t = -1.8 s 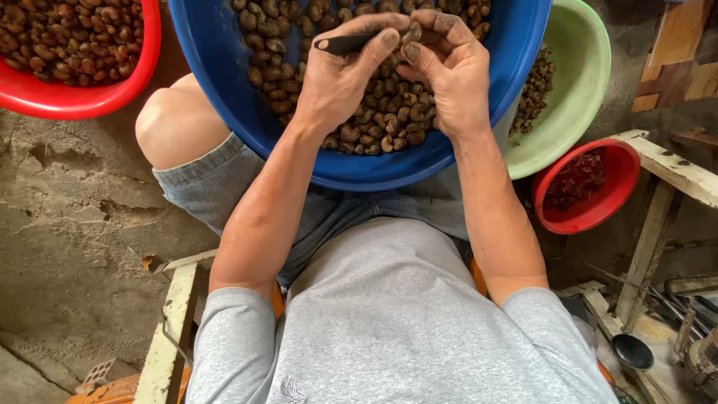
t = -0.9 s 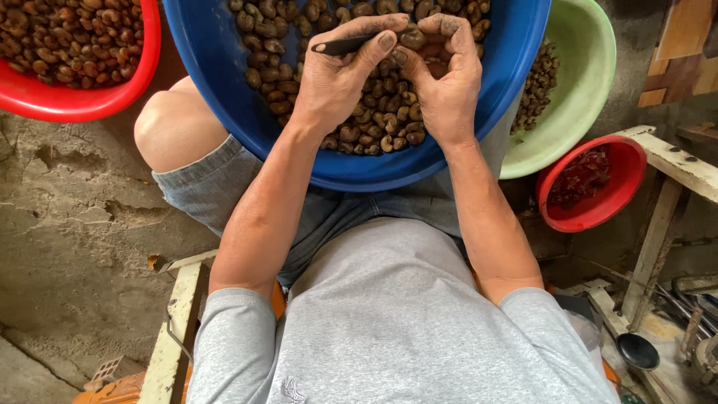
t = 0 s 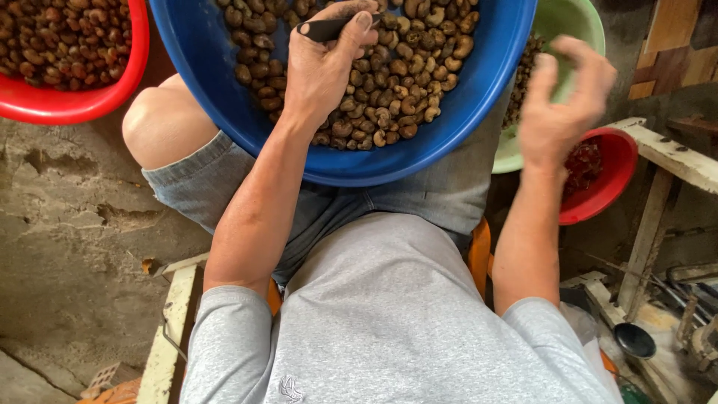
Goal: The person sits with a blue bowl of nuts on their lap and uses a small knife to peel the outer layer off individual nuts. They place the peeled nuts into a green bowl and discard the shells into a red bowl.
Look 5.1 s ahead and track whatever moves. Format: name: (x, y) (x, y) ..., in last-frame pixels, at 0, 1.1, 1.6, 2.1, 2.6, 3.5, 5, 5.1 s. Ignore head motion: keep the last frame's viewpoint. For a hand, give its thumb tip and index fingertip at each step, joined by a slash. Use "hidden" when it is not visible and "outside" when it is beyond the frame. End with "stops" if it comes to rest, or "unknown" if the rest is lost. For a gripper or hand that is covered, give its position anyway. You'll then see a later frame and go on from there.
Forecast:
small black-handled knife: (341, 27) (342, 35) (343, 40) (336, 36) (342, 43) (341, 42) (337, 33) (336, 34)
brown cashew nut: hidden (396, 27) (400, 32) (394, 30) (400, 40) (398, 41) hidden hidden
left hand: (367, 24)/(371, 6) (374, 30)/(384, 7) (381, 39)/(391, 16) (372, 33)/(380, 10) (380, 42)/(389, 24) (376, 41)/(386, 19) (367, 31)/(373, 13) (364, 30)/(369, 11)
right hand: (547, 55)/(556, 43) (403, 36)/(404, 4) (411, 39)/(400, 15) (400, 49)/(402, 23) (398, 59)/(411, 19) (387, 55)/(402, 18) (429, 61)/(435, 38) (428, 59)/(440, 35)

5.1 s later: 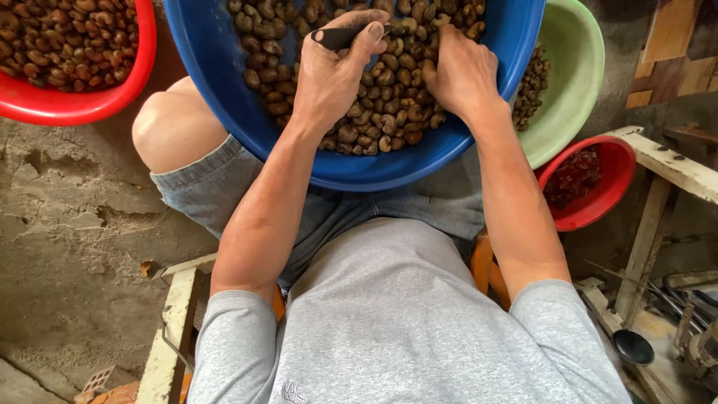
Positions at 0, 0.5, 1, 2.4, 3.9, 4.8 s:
small black-handled knife: (349, 35) (352, 43) (352, 46) (360, 49) (349, 32) (344, 28)
left hand: (377, 32)/(382, 13) (386, 39)/(395, 18) (390, 45)/(399, 22) (398, 52)/(407, 36) (377, 29)/(380, 7) (381, 17)/outside
right hand: (435, 62)/(448, 38) (420, 46)/(412, 21) (422, 45)/(409, 25) (403, 59)/(420, 23) (401, 57)/(409, 40) (417, 24)/(406, 27)

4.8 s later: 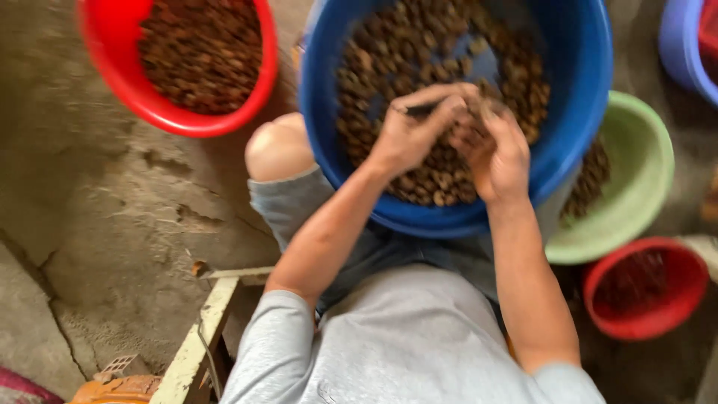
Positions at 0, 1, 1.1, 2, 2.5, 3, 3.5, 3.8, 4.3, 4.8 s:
small black-handled knife: (432, 107) (444, 123) (445, 123) (445, 121) (433, 116) (435, 110) (438, 111) (440, 111) (441, 116) (440, 117)
brown cashew nut: (482, 104) (489, 121) (490, 123) (490, 124) (521, 125) (620, 165) hidden hidden hidden hidden
left hand: (463, 104)/(472, 90) (462, 123)/(480, 109) (462, 123)/(480, 113) (464, 125)/(481, 111) (459, 116)/(471, 108) (456, 109)/(465, 99) (457, 111)/(464, 99) (460, 111)/(469, 101) (469, 117)/(478, 106) (467, 120)/(478, 108)
right hand: (489, 111)/(479, 112) (494, 124)/(494, 114) (495, 126)/(494, 115) (496, 125)/(493, 106) (526, 133)/(533, 108) (632, 178)/(663, 159) (504, 131)/(512, 105) (479, 131)/(483, 117) (479, 123)/(488, 100) (475, 126)/(486, 103)

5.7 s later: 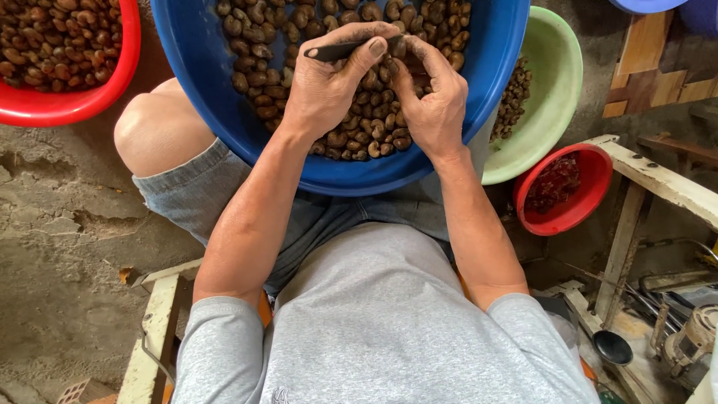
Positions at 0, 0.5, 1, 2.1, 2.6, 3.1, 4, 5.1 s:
small black-handled knife: (348, 49) (350, 55) (351, 59) (350, 54) (363, 66) (365, 71) (324, 44) (330, 41)
brown cashew nut: (397, 48) (404, 48) (405, 47) (400, 57) (405, 70) (405, 72) (564, 61) hidden
left hand: (383, 48)/(393, 29) (386, 54)/(395, 36) (384, 62)/(395, 43) (382, 51)/(395, 34) (390, 60)/(405, 42) (393, 64)/(408, 50) (357, 32)/(371, 23) (359, 38)/(365, 18)
right hand: (394, 65)/(404, 38) (396, 63)/(399, 35) (395, 67)/(405, 35) (393, 67)/(400, 59) (393, 80)/(401, 69) (396, 79)/(401, 75) (548, 77)/(560, 63) (385, 83)/(389, 54)

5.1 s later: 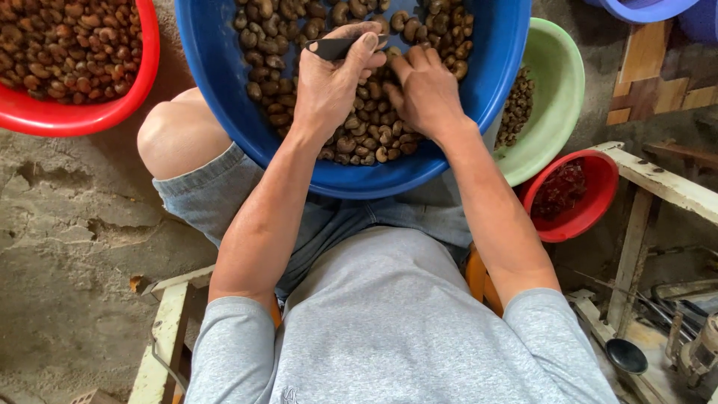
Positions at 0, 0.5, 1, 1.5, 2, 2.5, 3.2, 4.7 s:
small black-handled knife: (343, 46) (340, 43) (356, 56) (354, 58) (346, 51) (343, 51) (349, 49) (349, 55)
brown cashew nut: hidden hidden (400, 51) (404, 48) (476, 47) hidden hidden hidden
left hand: (371, 42)/(376, 24) (367, 40)/(372, 22) (387, 54)/(394, 33) (387, 55)/(394, 33) (377, 48)/(388, 31) (369, 47)/(375, 28) (375, 50)/(380, 35) (367, 53)/(383, 40)
right hand: (393, 87)/(397, 60) (391, 89)/(392, 64) (397, 62)/(396, 51) (405, 60)/(408, 33) (476, 55)/(485, 35) (455, 76)/(453, 66) (407, 51)/(405, 40) (407, 55)/(404, 34)

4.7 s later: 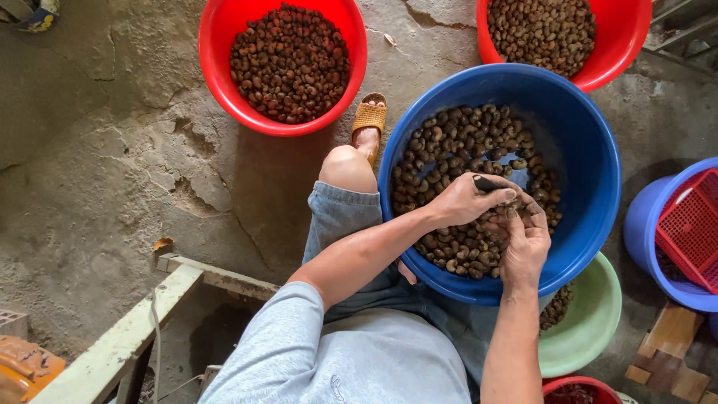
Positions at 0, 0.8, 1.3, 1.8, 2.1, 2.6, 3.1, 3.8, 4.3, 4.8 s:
brown cashew nut: (513, 205) (514, 208) (517, 210) (522, 210) (523, 210) (526, 217) (524, 213) (526, 209) (528, 206) (591, 247)
left hand: (507, 193)/(515, 193) (514, 200)/(521, 198) (512, 202)/(521, 199) (517, 208)/(526, 206) (519, 205)/(526, 200) (523, 213)/(533, 208) (521, 213)/(531, 208) (512, 196)/(524, 195) (523, 193)/(535, 190) (505, 185)/(509, 179)
right hand: (515, 210)/(519, 198) (510, 209)/(522, 197) (509, 213)/(523, 205) (514, 209)/(528, 207) (515, 209)/(527, 209) (527, 215)/(513, 204) (534, 218)/(513, 211) (529, 207)/(522, 196) (536, 217)/(530, 205) (586, 252)/(600, 251)

